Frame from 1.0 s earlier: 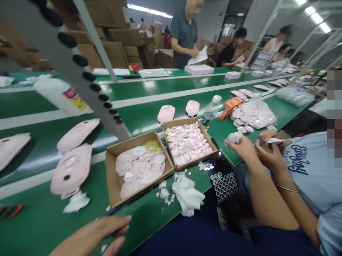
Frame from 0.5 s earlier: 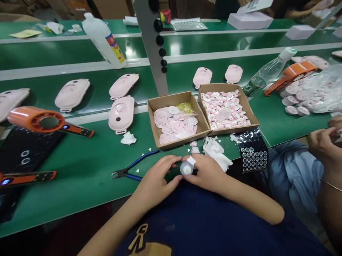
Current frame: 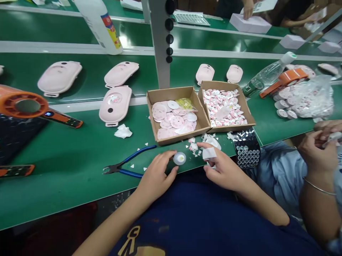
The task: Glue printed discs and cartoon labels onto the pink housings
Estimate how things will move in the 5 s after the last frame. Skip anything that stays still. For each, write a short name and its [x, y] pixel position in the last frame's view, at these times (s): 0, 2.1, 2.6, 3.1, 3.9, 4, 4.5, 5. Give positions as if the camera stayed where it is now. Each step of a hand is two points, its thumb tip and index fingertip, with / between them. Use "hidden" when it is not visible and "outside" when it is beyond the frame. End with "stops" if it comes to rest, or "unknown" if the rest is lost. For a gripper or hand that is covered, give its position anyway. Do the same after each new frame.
white tissue strip: [209, 154] [207, 193] [185, 187] [184, 170] [186, 163] [184, 164] [184, 163] [189, 163]
left hand: [173, 165]/[177, 154] [173, 197]/[176, 205] [175, 185]/[178, 191] [173, 167]/[176, 169] [169, 159]/[173, 158] [168, 160]/[173, 158] [168, 160]/[174, 158] [172, 158]/[176, 159]
right hand: [204, 167]/[195, 145] [252, 116]/[250, 121] [183, 188]/[181, 189] [189, 169]/[189, 172] [191, 163]/[189, 166] [191, 163]/[189, 166] [190, 165]/[186, 161] [194, 163]/[194, 168]

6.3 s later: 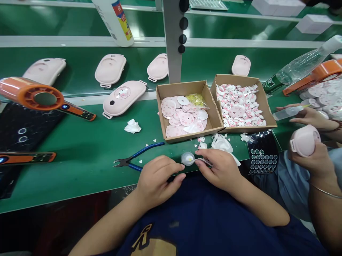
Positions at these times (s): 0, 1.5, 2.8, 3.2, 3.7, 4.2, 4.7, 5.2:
white tissue strip: [200, 160] [192, 167] [196, 159] [195, 159] [192, 158] [194, 160] [196, 157] [197, 158]
left hand: [181, 171]/[183, 169] [178, 164]/[185, 165] [183, 154]/[185, 157] [186, 153]/[187, 157] [186, 153]/[188, 155] [186, 166]/[188, 156] [189, 165]/[189, 151] [187, 166]/[195, 148]
right hand: [198, 160]/[196, 155] [201, 168]/[197, 164] [197, 160]/[193, 154] [196, 158]/[193, 156] [198, 158]/[190, 159] [197, 159]/[192, 160] stops

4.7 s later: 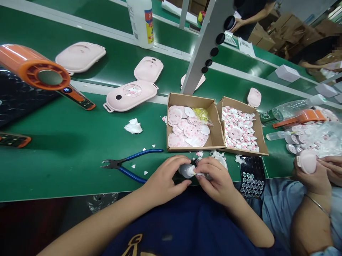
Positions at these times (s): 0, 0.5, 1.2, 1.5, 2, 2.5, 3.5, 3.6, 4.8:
left hand: [186, 179]/[190, 164] [184, 181]/[195, 163] [185, 177]/[196, 163] [187, 177]/[190, 164] [191, 176]/[198, 161] [188, 175]/[195, 163] stops
right hand: [198, 174]/[194, 173] [196, 174]/[195, 174] [195, 174]/[194, 169] [195, 173]/[193, 169] [197, 171]/[197, 168] [195, 172]/[196, 171] [202, 170]/[201, 170] [203, 169]/[201, 169] [204, 165]/[200, 166]

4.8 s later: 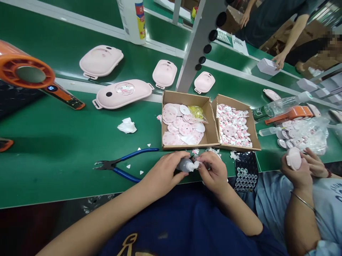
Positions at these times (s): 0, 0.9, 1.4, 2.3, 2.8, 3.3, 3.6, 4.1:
small translucent glue bottle: [185, 165] [183, 186] [173, 195] [183, 186] [225, 178] [256, 160] [258, 160] [220, 155]
white tissue strip: [196, 164] [198, 172] [189, 174] [219, 172] [236, 171] [270, 149] [273, 149] [241, 155]
left hand: [184, 172]/[190, 159] [182, 202]/[192, 182] [153, 186]/[178, 211] [215, 171]/[212, 161] unknown
right hand: [199, 162]/[196, 163] [201, 171]/[199, 174] [188, 176]/[183, 175] [179, 211]/[162, 185] [236, 196]/[211, 166] [276, 154]/[254, 142] [277, 158]/[254, 146] [235, 155]/[228, 150]

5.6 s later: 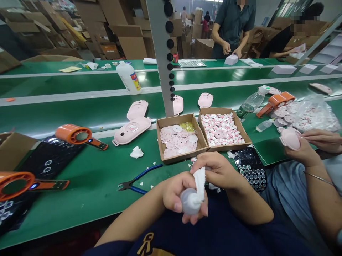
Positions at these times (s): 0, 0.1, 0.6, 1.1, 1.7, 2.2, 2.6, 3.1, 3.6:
small translucent glue bottle: [190, 201] [189, 200] [190, 174] [176, 170] [178, 181] [175, 195] [177, 199] [183, 199] [181, 198]
white tissue strip: [200, 182] [200, 180] [194, 169] [188, 159] [188, 164] [177, 178] [186, 181] [190, 177] [182, 180]
left hand: [183, 211]/[200, 215] [183, 209]/[200, 217] [197, 182]/[197, 179] [182, 175]/[186, 166] [177, 185]/[190, 178] [162, 187]/[175, 212] [165, 194]/[181, 218] [172, 193]/[188, 211] [170, 190]/[184, 210]
right hand: [195, 171]/[193, 176] [196, 171]/[193, 177] [197, 173]/[199, 178] [203, 162]/[197, 162] [197, 167]/[191, 167] [190, 184]/[181, 183] [183, 188]/[183, 183] [182, 184]/[182, 183] [186, 187]/[171, 177]

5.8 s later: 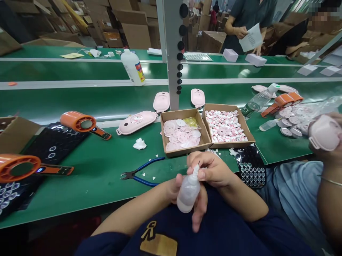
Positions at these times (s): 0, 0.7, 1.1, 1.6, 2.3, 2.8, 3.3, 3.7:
small translucent glue bottle: hidden [184, 171] [178, 176] [172, 163] [184, 175] [181, 185] [185, 178] [182, 165]
white tissue strip: [194, 175] [190, 160] [177, 171] [172, 154] [191, 166] [186, 171] [197, 170] [187, 151]
right hand: [197, 179]/[191, 176] [195, 163]/[189, 162] [199, 161]/[195, 163] [191, 155]/[182, 144] [189, 170]/[195, 170] [196, 169]/[186, 164] [196, 177]/[195, 172] [198, 159]/[191, 152]

